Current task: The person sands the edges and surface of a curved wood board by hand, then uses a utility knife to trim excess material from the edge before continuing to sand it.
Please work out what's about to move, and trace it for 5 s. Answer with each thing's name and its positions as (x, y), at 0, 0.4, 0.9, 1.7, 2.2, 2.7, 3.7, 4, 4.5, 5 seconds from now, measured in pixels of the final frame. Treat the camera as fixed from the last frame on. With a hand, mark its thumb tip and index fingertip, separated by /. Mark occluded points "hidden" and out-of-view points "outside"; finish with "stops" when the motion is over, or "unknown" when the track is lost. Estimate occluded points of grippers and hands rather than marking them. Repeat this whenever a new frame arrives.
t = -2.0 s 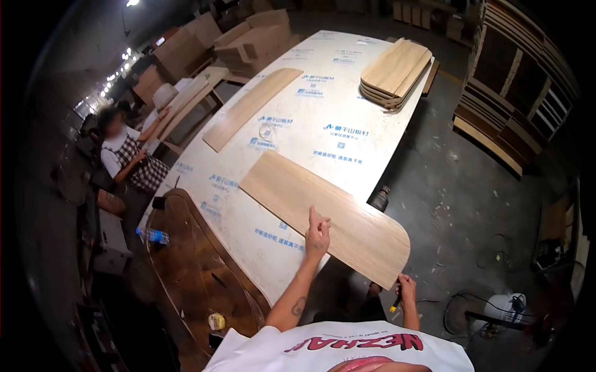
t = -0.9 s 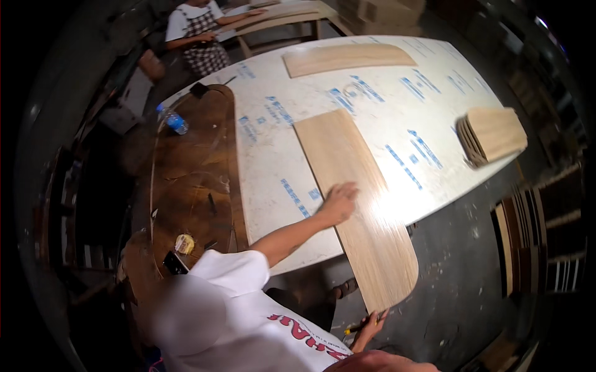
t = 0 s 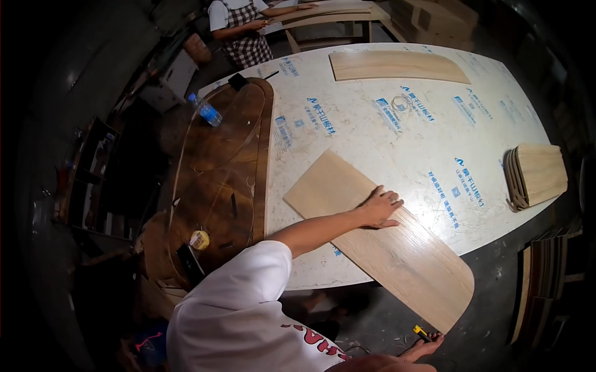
curved light wood board: (386, 237) (384, 243) (385, 232) (398, 247) (418, 254) (425, 242) (432, 243) (434, 243) (425, 249) (426, 251)
yellow and black utility knife: (424, 335) (435, 334) (388, 334) (296, 318) (296, 364) (467, 282) (496, 257) (494, 257) (476, 274) (454, 292)
left hand: (397, 224)/(400, 202) (354, 232)/(347, 209) (357, 226)/(347, 205) (378, 246)/(385, 222) (403, 252)/(407, 228) (402, 239)/(409, 216) (406, 245)/(413, 221) (404, 245)/(413, 222) (410, 243)/(415, 220) (414, 243)/(418, 219)
right hand: (444, 336)/(445, 333) (459, 323)/(457, 324) (397, 348)/(399, 348) (303, 301)/(308, 300) (315, 358)/(303, 349) (481, 276)/(484, 270) (497, 256)/(501, 251) (494, 257)/(499, 250) (427, 292)/(433, 281) (456, 284)/(462, 272)

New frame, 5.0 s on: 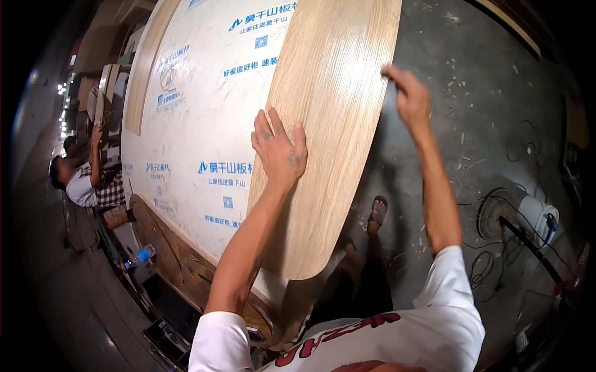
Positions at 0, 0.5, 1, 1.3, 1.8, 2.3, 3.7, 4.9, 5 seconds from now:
curved light wood board: (321, 112) (313, 134) (302, 185) (299, 194) (303, 182) (291, 166) (311, 168) (299, 160) (297, 158)
yellow and black utility knife: (412, 95) (412, 147) (387, 194) (372, 219) (348, 253) (378, 203) (422, 241) (344, 306) (350, 311)
left hand: (298, 127)/(269, 111) (278, 206)/(266, 186) (282, 218)/(267, 198) (282, 219)/(267, 200) (286, 218)/(267, 201) (314, 254)/(285, 245) (312, 141)/(291, 118) (318, 141)/(294, 119) (320, 140)/(295, 118)
right hand: (401, 87)/(386, 69) (392, 115)/(381, 95) (350, 245)/(336, 235) (354, 239)/(343, 225) (350, 253)/(349, 240) (368, 189)/(364, 171) (404, 242)/(393, 233) (325, 292)/(319, 287) (332, 293)/(328, 286)

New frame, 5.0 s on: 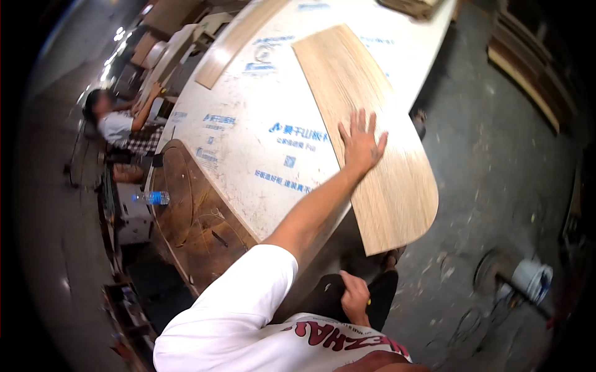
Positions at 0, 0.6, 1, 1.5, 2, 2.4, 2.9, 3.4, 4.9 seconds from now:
curved light wood board: (371, 135) (363, 111) (359, 110) (354, 127) (341, 136) (360, 143) (389, 136) (379, 126) (392, 122)
yellow and black utility knife: (367, 300) (459, 222) (432, 105) (403, 115) (403, 140) (404, 185) (429, 167) (452, 109) (441, 120)
left hand: (383, 134)/(369, 114) (348, 225)/(320, 227) (365, 249)/(371, 240) (368, 255)/(373, 246) (291, 242)/(300, 238) (274, 199)/(282, 202) (344, 204)/(338, 202) (347, 134)/(334, 120) (351, 137)/(336, 120)
right hand: (353, 278)/(352, 269) (460, 208)/(446, 209) (414, 115)/(401, 84) (396, 115)/(401, 115) (386, 127)/(394, 131) (402, 161)/(405, 162) (422, 163)/(432, 149) (459, 89)/(452, 91) (444, 122)/(438, 110)

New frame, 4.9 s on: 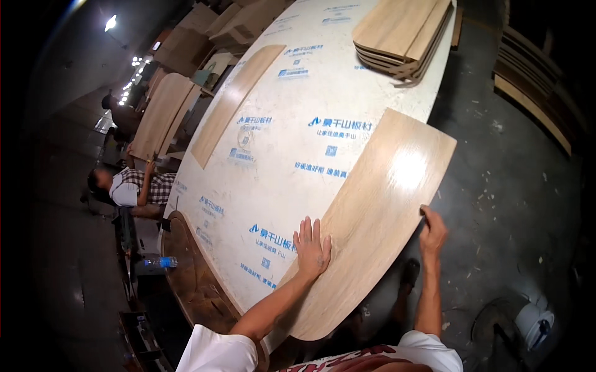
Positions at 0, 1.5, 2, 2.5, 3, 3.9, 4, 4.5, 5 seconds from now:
curved light wood board: (374, 219) (364, 233) (354, 234) (302, 223) (300, 225) (308, 215) (310, 221) (314, 210) (307, 199)
yellow and black utility knife: (426, 219) (418, 350) (488, 306) (481, 240) (437, 141) (405, 79) (399, 89) (405, 91) (402, 93)
left hand: (329, 239)/(316, 221) (374, 291)/(381, 273) (387, 257)/(396, 230) (293, 223)/(289, 218) (248, 299)/(237, 300) (255, 309)/(269, 301) (264, 314)/(275, 305) (251, 311)/(257, 309) (263, 268)/(258, 263)
right hand: (429, 220)/(424, 208) (425, 341)/(421, 340) (489, 293)/(487, 297) (474, 208)/(475, 215) (423, 102)/(424, 109) (372, 60)/(386, 69) (368, 63)/(382, 73) (373, 59)/(382, 69) (379, 58)/(376, 66)

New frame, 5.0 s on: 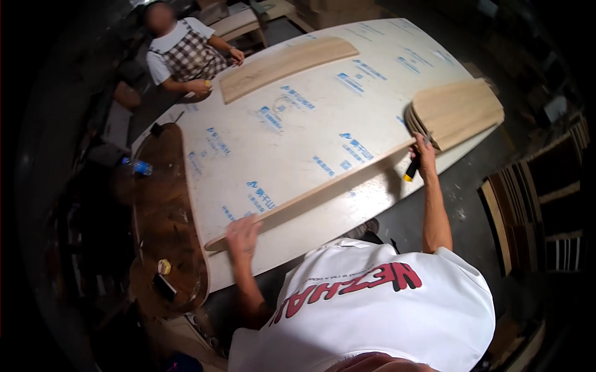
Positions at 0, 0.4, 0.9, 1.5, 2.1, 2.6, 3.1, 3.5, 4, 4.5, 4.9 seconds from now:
curved light wood board: (317, 193) (312, 199) (324, 197) (325, 222) (336, 206) (329, 207) (315, 208) (246, 172) (334, 175) (304, 91) (287, 68)
yellow and black utility knife: (414, 164) (409, 165) (417, 163) (429, 199) (435, 180) (394, 148) (391, 141) (394, 143) (399, 145) stops
left hand: (256, 223)/(252, 217) (331, 185)/(329, 182) (278, 235)/(289, 240) (263, 260)/(270, 256) (313, 227)/(313, 224) (321, 210)/(312, 209) (285, 227)/(270, 222) (247, 255)/(231, 238) (291, 154)/(278, 155) (330, 163)/(318, 157) (331, 159)/(312, 156)
right hand: (418, 134)/(412, 134) (416, 136)/(409, 136) (417, 141)/(416, 146) (430, 173)/(428, 179) (428, 159)/(427, 164) (385, 141)/(389, 140) (367, 136)/(363, 138) (359, 145)/(332, 138) (383, 182)/(363, 177) (335, 94)/(329, 94) (312, 66)/(307, 67)

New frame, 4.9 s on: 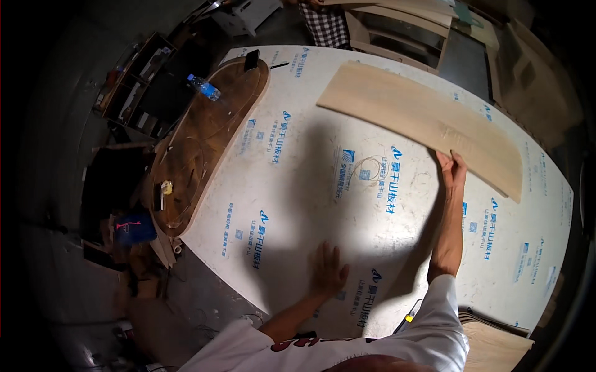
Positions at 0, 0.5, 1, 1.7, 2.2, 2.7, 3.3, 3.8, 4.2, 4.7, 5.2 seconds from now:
curved light wood board: (494, 346) (494, 346) (494, 346) (480, 351) (479, 350) outside hidden (145, 313) (156, 310) (179, 242) (212, 297)
left hand: (347, 267)/(336, 248) (349, 262)/(336, 243) (332, 271)/(333, 260) (425, 327)/(415, 324) (448, 354)/(431, 347) (323, 335)/(331, 314) (351, 346)/(362, 335) (261, 358)/(296, 342) (184, 317)/(229, 311) (158, 245)/(195, 250) (186, 251)/(204, 242)
right hand: (452, 153)/(448, 145) (418, 260)/(407, 261) outside (514, 346)/(521, 345) (525, 337)/(524, 339) unknown

